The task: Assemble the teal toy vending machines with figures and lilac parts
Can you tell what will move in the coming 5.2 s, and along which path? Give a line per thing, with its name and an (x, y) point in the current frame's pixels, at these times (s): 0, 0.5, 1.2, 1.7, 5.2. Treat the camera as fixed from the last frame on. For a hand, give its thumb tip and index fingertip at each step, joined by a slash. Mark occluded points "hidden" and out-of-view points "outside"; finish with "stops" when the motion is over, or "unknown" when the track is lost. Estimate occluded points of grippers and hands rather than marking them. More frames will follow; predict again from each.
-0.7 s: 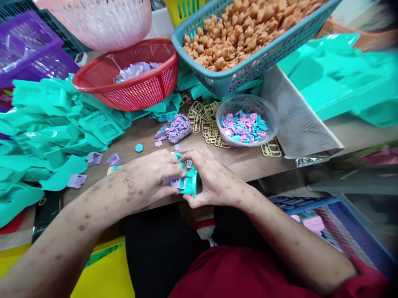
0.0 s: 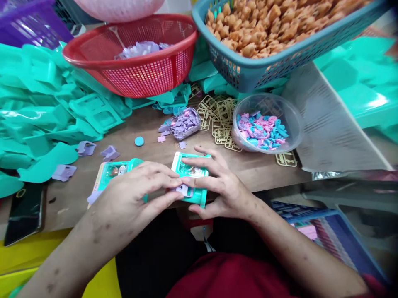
teal toy vending machine: (191, 178) (191, 177) (187, 179) (183, 181) (189, 173)
small lilac plastic door: (182, 190) (185, 189) (179, 185) (172, 180) (175, 167)
left hand: (181, 190)/(184, 189) (184, 196)/(188, 190) (183, 227)/(189, 189) (188, 228)/(180, 190) unknown
right hand: (191, 209)/(184, 185) (189, 205)/(185, 182) (185, 204)/(182, 183) (179, 208)/(178, 181) (260, 117)/(253, 117)

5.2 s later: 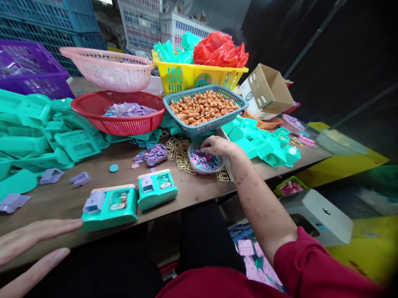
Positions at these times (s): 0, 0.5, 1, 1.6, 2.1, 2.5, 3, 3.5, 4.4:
teal toy vending machine: (110, 207) (110, 207) (107, 209) (102, 212) (112, 206) (111, 204) (114, 202) (113, 202) (122, 203)
right hand: (203, 152)/(200, 152) (198, 156)/(200, 153) (182, 163)/(185, 164) (124, 243)/(115, 241) (119, 235)/(110, 227) (118, 231)/(113, 218) (119, 230)/(114, 220) (116, 230)/(110, 221) (129, 231)/(147, 210)

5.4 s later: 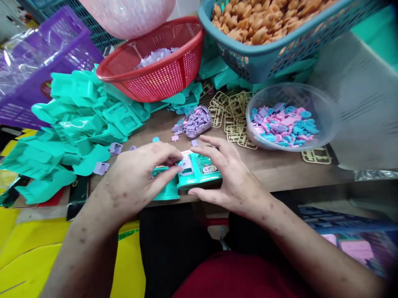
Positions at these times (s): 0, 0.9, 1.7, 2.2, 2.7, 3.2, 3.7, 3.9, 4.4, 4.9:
left hand: (179, 167)/(184, 160) (176, 168)/(185, 161) (176, 173)/(189, 166) (177, 178)/(191, 166) (186, 177)/(191, 171) (186, 177)/(190, 173) (183, 165)/(186, 162) (181, 164)/(187, 160) (177, 170)/(186, 166) (176, 174)/(189, 169)

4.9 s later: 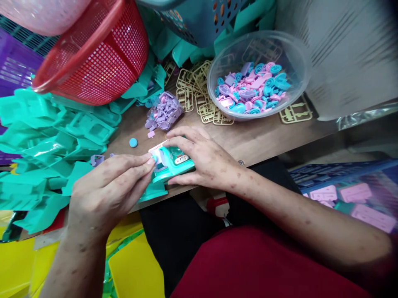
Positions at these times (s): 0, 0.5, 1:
teal toy vending machine: (171, 161) (170, 163) (163, 174)
teal toy vending machine: (151, 188) (151, 188) (134, 193)
small lilac plastic door: (158, 160) (156, 159) (150, 175)
left hand: (149, 173)/(156, 167) (143, 191)/(154, 164) (103, 214)/(105, 181)
right hand: (170, 181)/(163, 149) (170, 182)/(161, 141) (179, 184)/(154, 155)

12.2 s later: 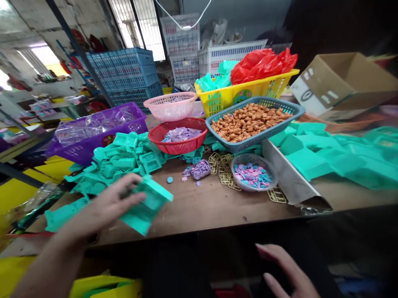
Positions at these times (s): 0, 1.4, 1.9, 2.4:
teal plastic housing panel: (147, 204) (255, 255) (255, 257) (263, 257)
left hand: (145, 194)/(140, 186) (184, 152)/(180, 147) unknown

